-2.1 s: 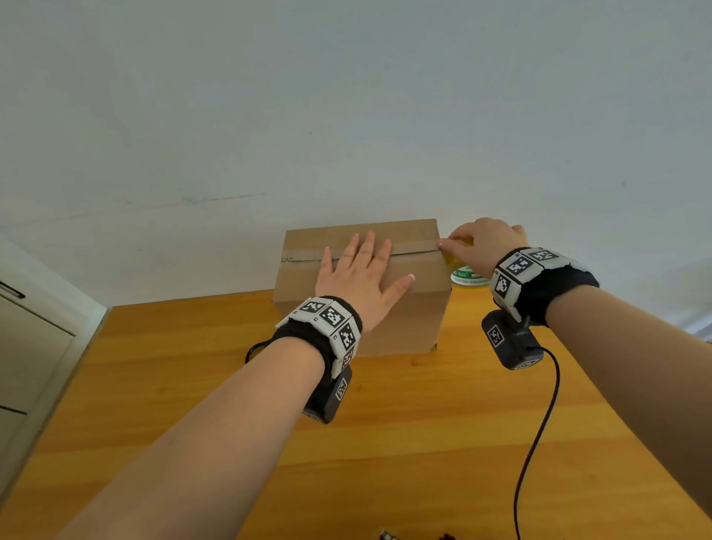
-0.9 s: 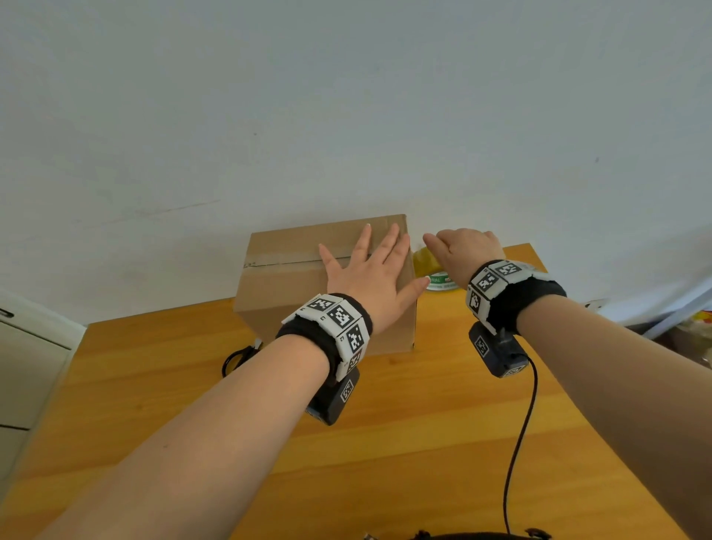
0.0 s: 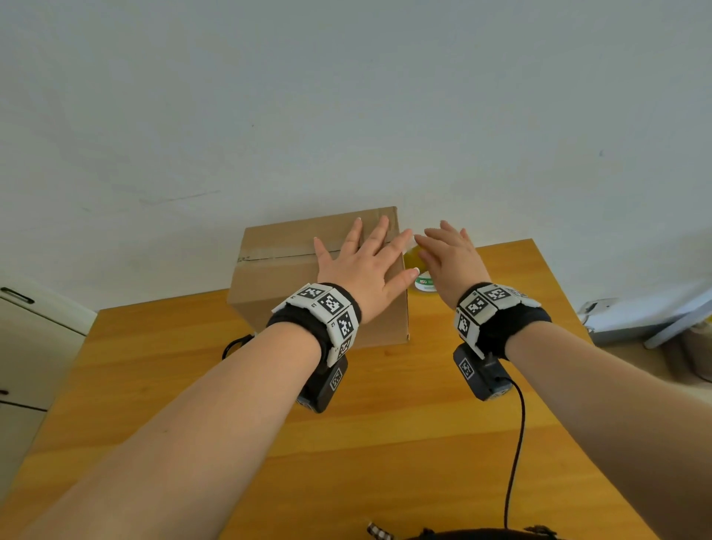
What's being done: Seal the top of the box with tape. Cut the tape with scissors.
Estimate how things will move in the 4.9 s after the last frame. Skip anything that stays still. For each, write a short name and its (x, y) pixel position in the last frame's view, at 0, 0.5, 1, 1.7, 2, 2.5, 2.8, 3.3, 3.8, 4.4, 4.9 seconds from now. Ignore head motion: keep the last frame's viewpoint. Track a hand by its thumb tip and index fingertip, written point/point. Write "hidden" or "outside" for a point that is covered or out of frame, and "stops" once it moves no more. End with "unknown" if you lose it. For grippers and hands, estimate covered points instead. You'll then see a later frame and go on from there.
brown cardboard box: (319, 275) (319, 275) (320, 286) (316, 288) (314, 289) (316, 278) stops
black-handled scissors: (239, 345) (239, 345) (239, 345) (239, 345) (239, 345) (239, 345) (239, 345) (244, 340) (244, 344) (187, 293) (221, 238)
left hand: (417, 267)/(411, 228) (414, 295)/(373, 221) (272, 260)/(232, 245) (248, 266)/(242, 263) (235, 275)/(237, 267) (226, 281)/(238, 254) (187, 319)/(193, 302) (230, 356)/(246, 348) (242, 368)/(242, 364) (192, 310)/(192, 308) (222, 268)/(224, 264)
right hand: (422, 248)/(418, 233) (390, 239)/(405, 239) (382, 244)/(381, 254) (383, 236)/(385, 240) (334, 245)/(346, 246) (254, 278)/(266, 244) (225, 292)/(243, 259) (227, 293)/(248, 262) (227, 293)/(249, 264) (236, 276)/(243, 254) (249, 245)/(246, 252)

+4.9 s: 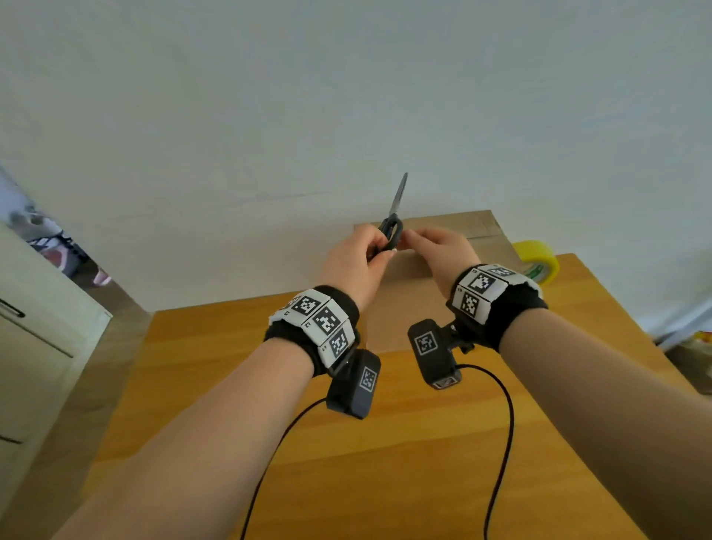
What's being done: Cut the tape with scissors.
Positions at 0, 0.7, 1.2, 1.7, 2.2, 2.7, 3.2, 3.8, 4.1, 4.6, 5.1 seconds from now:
brown cardboard box: (432, 273) (432, 273) (432, 273) (432, 273) (432, 273) (431, 262) (427, 257) (435, 262) (430, 272) (427, 289) (441, 291)
yellow roll of packing tape: (534, 263) (534, 263) (534, 263) (534, 263) (534, 263) (534, 263) (534, 263) (534, 263) (534, 263) (534, 263) (469, 369)
black-handled scissors: (393, 219) (430, 207) (476, 210) (506, 211) (531, 212) (545, 293) (548, 301) (529, 262) (519, 289) (492, 325) (494, 330)
left hand: (390, 246)/(385, 244) (439, 227)/(433, 229) (489, 230)/(481, 230) (523, 234)/(517, 232) (516, 248)/(510, 228) (529, 260)/(502, 230) (508, 259)/(501, 227) (488, 279)/(490, 256) (469, 293)/(476, 275) (425, 319)/(410, 301) (469, 328)/(453, 343)
right hand: (408, 229)/(396, 237) (495, 227)/(483, 214) (527, 228)/(515, 215) (524, 225)/(512, 220) (538, 219)/(536, 211) (558, 299)/(544, 293) (562, 309)/(550, 299) (551, 273)/(544, 255) (527, 305)/(524, 289) (490, 363)/(492, 332) (497, 371)/(493, 342)

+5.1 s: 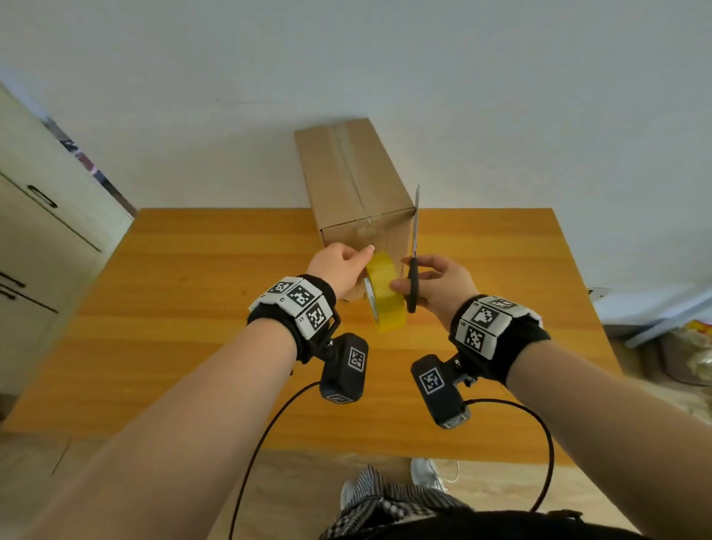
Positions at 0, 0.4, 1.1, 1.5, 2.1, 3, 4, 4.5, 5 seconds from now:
yellow roll of packing tape: (384, 291) (377, 289) (342, 295) (339, 297) (339, 296) (343, 312) (330, 350) (329, 343) (320, 325)
black-handled scissors: (414, 258) (430, 256) (422, 258) (401, 252) (398, 245) (404, 260) (385, 338) stops
left hand: (371, 244)/(362, 259) (375, 247)/(375, 246) (341, 246)/(342, 252) (337, 249)/(337, 257) (333, 248)/(334, 254) (340, 266)/(344, 273) (329, 299)/(334, 305) (327, 293)/(333, 300) (312, 275)/(316, 284)
right hand: (387, 286)/(398, 264) (416, 287)/(416, 260) (414, 280)/(411, 259) (393, 272)/(391, 259) (397, 270)/(391, 247) (403, 285)/(407, 265) (390, 347)/(398, 331) (383, 329)/(388, 316) (340, 225)/(351, 203)

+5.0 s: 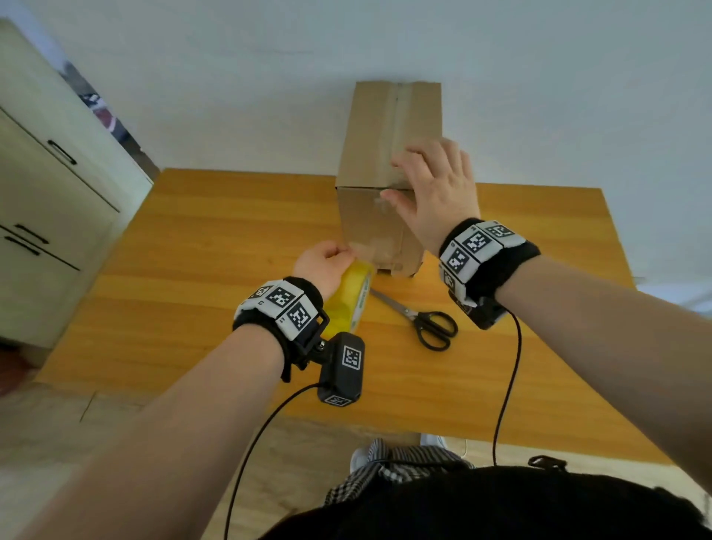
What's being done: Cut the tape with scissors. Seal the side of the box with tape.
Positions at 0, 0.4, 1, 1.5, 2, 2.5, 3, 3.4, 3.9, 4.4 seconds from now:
yellow roll of packing tape: (349, 298) (349, 294) (355, 291) (361, 297) (361, 300) (352, 295) (353, 286) (383, 251) (351, 240) (301, 202)
left hand: (350, 245)/(353, 255) (349, 243)/(353, 249) (356, 236)/(358, 242) (366, 239)/(368, 241) (369, 243)/(369, 245) (360, 243)/(361, 244) (373, 235)/(362, 220) (410, 237)/(393, 239) (383, 191)/(354, 215) (344, 178)/(294, 165)
right hand: (386, 192)/(399, 169) (378, 188)/(380, 159) (381, 203)/(379, 204) (374, 238)/(379, 222) (378, 243)/(382, 235) (370, 238)/(370, 236) (371, 216)/(373, 223) (421, 173)/(422, 182) (503, 126)/(495, 143) (468, 169)/(469, 177)

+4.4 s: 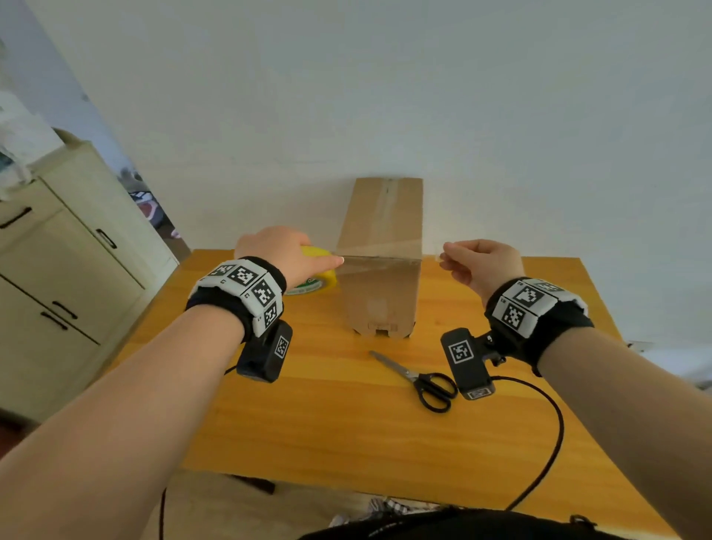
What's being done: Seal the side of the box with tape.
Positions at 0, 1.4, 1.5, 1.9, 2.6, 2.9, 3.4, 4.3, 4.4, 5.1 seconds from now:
yellow roll of packing tape: (309, 273) (314, 254) stops
left hand: (344, 253)/(305, 244) (337, 242)/(301, 252) (338, 243)/(300, 254) (337, 244)/(300, 255) (339, 245)/(299, 258) (340, 246)/(301, 256) (340, 245)/(301, 256) (341, 243)/(301, 256) (341, 243)/(300, 256) (342, 242)/(315, 248)
right hand: (444, 244)/(445, 251) (437, 250)/(436, 258) (436, 250)/(434, 257) (434, 251)/(435, 259) (433, 256)/(434, 262) (433, 258)/(436, 265) (437, 260)/(438, 259) (353, 275)/(368, 240) (362, 273)/(380, 238) (403, 255)/(410, 238)

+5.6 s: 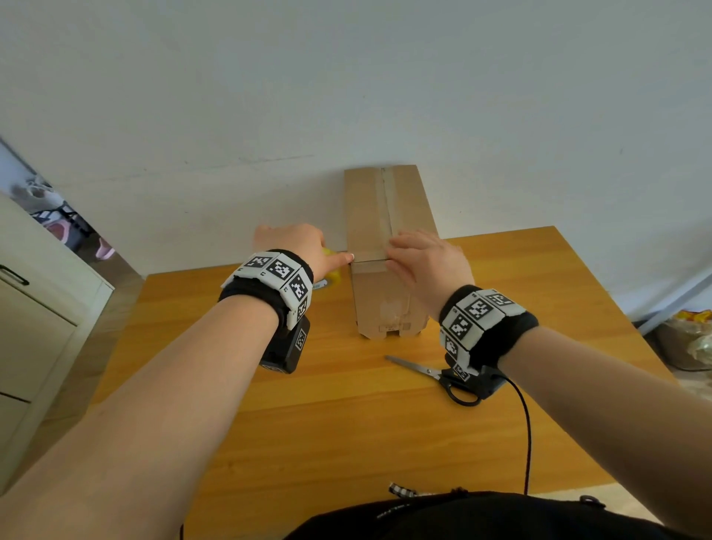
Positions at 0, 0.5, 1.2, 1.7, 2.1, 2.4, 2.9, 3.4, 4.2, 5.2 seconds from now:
yellow roll of packing tape: (324, 269) (324, 269) (324, 270) (324, 271) (322, 271) (322, 272) (323, 271) (325, 272) (319, 280) (288, 284)
left hand: (353, 251)/(318, 258) (354, 252)/(319, 258) (355, 250)/(319, 257) (353, 253)/(317, 261) (354, 254)/(318, 259) (352, 254)/(315, 262) (353, 253)/(315, 262) (352, 252)/(314, 266) (346, 251)/(316, 258) (313, 252)/(290, 257)
right hand: (388, 262)/(388, 259) (358, 257)/(358, 255) (383, 271)/(383, 249) (410, 251)/(443, 223) (439, 245)/(442, 234) (424, 251)/(429, 236) (431, 266)/(428, 241) (384, 257)/(389, 250) (347, 258)/(356, 258) (349, 257)/(351, 253)

